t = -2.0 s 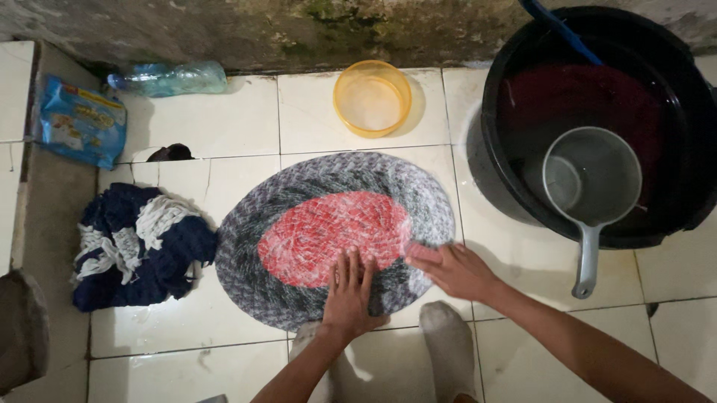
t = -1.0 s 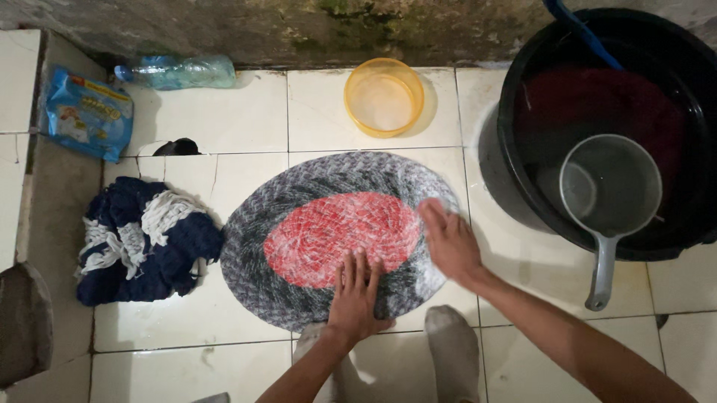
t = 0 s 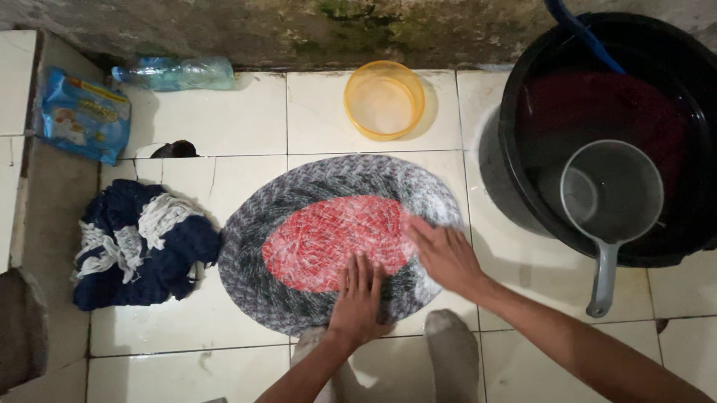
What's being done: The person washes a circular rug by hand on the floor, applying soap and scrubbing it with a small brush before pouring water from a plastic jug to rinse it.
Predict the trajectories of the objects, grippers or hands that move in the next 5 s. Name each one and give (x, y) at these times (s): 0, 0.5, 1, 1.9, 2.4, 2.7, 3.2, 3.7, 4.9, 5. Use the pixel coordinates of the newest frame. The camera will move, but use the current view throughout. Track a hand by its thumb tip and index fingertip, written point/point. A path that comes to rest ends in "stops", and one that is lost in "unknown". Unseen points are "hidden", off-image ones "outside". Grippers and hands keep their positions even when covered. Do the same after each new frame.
small pink scrub brush: (421, 229) (427, 238) (431, 203) (413, 224) (419, 234) (410, 184) (410, 210) (420, 226) (416, 210) (425, 223)
left hand: (392, 328)/(375, 261) (394, 321)/(392, 310) (376, 271)/(374, 245) (375, 262)/(365, 223) (373, 259)/(364, 219) (372, 255)/(364, 214) (371, 256)/(369, 204) (369, 255)/(371, 202) (365, 255)/(366, 207) (366, 258)/(366, 207)
right hand: (425, 249)/(404, 225) (427, 263)/(411, 239) (429, 226)/(423, 197) (418, 248)/(400, 223) (420, 259)/(403, 234) (410, 208)/(397, 181) (411, 230)/(394, 208) (420, 248)/(405, 225) (413, 233)/(403, 208) (421, 247)/(410, 221)

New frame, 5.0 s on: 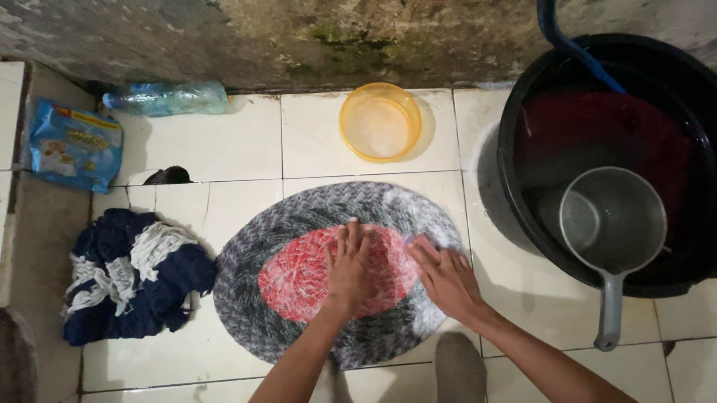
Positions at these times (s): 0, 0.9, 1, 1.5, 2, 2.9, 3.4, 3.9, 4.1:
small pink scrub brush: (425, 247) (420, 204) (406, 220) (403, 198) (409, 186) (440, 204) (427, 242) (425, 270) (426, 272)
left hand: (365, 284)/(365, 231) (368, 283)/(367, 232) (365, 282)/(367, 230) (370, 284)/(366, 230) (373, 282)/(367, 234) (372, 286)/(363, 239) (371, 283)/(360, 241) stops
right hand: (421, 272)/(409, 246) (412, 222)/(409, 197) (399, 247)/(393, 215) (396, 225)/(390, 195) (406, 207)/(396, 181) (432, 224)/(430, 194) (426, 266)/(416, 239) (423, 295)/(417, 265) (427, 293)/(416, 266)

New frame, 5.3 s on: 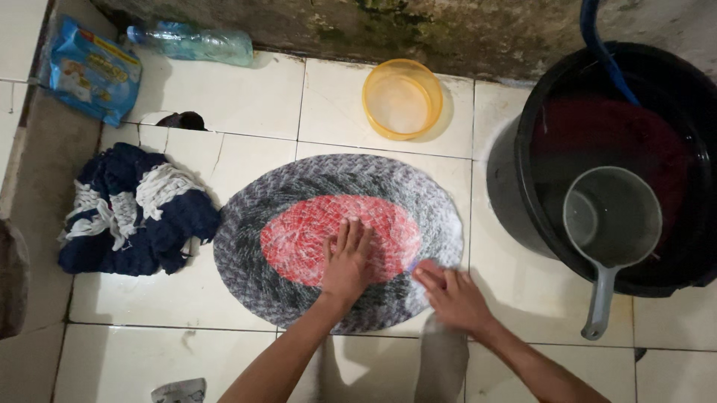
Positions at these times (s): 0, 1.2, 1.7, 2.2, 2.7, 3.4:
small pink scrub brush: (428, 272) (455, 205) (441, 260) (430, 283) (433, 272) (433, 274)
left hand: (368, 264)/(367, 227) (378, 277)/(364, 216) stops
right hand: (428, 294)/(418, 268) (446, 224)/(447, 196) (437, 288)/(427, 260) (431, 305)/(416, 283) (442, 295)/(418, 285) (438, 297)/(419, 296)

